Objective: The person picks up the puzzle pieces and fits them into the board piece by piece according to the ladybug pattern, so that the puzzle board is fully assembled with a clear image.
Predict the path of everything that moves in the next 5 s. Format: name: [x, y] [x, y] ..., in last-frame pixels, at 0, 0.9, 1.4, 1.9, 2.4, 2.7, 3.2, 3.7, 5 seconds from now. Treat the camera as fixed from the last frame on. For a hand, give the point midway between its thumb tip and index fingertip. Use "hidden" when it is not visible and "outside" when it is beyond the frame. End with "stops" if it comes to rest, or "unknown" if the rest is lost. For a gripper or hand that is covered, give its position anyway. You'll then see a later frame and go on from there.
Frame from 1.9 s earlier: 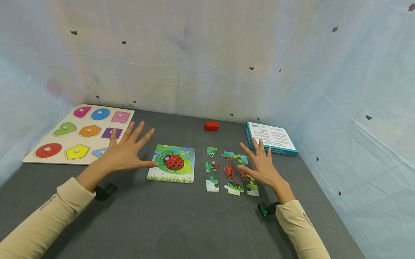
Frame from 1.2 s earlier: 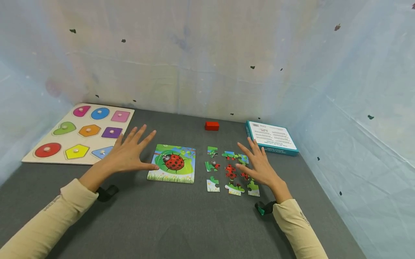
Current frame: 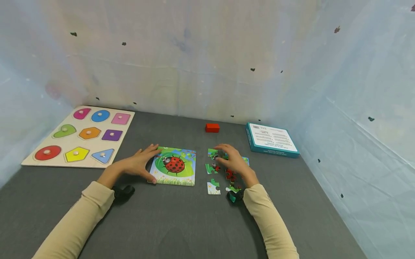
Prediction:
green leafy corner jigsaw piece: [213, 153] [211, 153] [199, 146] [173, 148] [164, 152] stops
right hand: [212, 154] [208, 157] [195, 149] [168, 151] [160, 157] [159, 158] [159, 159] [160, 159] [165, 156]

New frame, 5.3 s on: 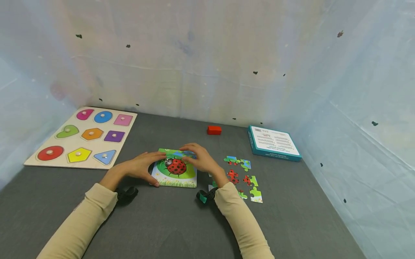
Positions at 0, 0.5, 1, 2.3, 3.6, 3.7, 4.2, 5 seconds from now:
blue and green edge jigsaw piece: [231, 160] [231, 160] [231, 160] [230, 160] [200, 147] [195, 148] [179, 154] [177, 155]
right hand: [178, 155] [206, 153] [225, 159] [232, 164] [201, 152] [196, 152] [180, 158] [176, 160]

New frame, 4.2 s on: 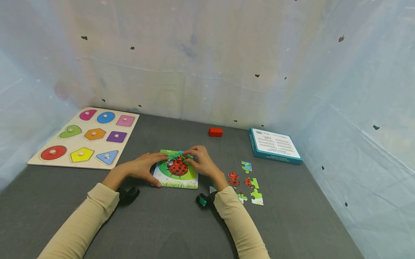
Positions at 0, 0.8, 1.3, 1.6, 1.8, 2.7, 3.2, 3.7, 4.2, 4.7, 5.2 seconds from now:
right hand: [181, 159] [177, 161] [177, 161] [177, 161] [177, 161] [177, 160] [187, 156] [221, 149] [242, 159] [245, 168] [245, 169]

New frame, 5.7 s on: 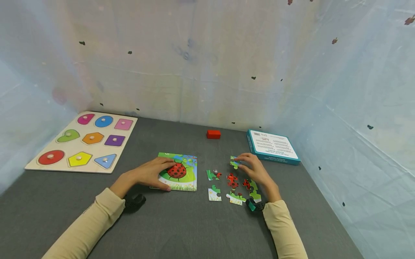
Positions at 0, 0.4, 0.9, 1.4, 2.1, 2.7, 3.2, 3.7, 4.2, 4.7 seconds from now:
blue and lime corner jigsaw piece: [235, 162] [223, 156] [202, 155] [189, 162] [190, 161] stops
left hand: [170, 177] [170, 177] [170, 177] [171, 177] [171, 177] [170, 176] [162, 177] [157, 175] unknown
right hand: [235, 164] [222, 159] [201, 157] [189, 164] [186, 165] [185, 166] [185, 166] [185, 166] [194, 162] [212, 168]

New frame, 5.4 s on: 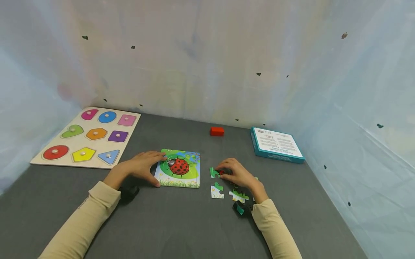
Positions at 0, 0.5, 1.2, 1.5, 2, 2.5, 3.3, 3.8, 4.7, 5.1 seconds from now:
green jigsaw piece with ladybug head: [216, 173] [205, 167] [173, 167] [168, 166] stops
right hand: [216, 174] [205, 169] [175, 168] [169, 168] stops

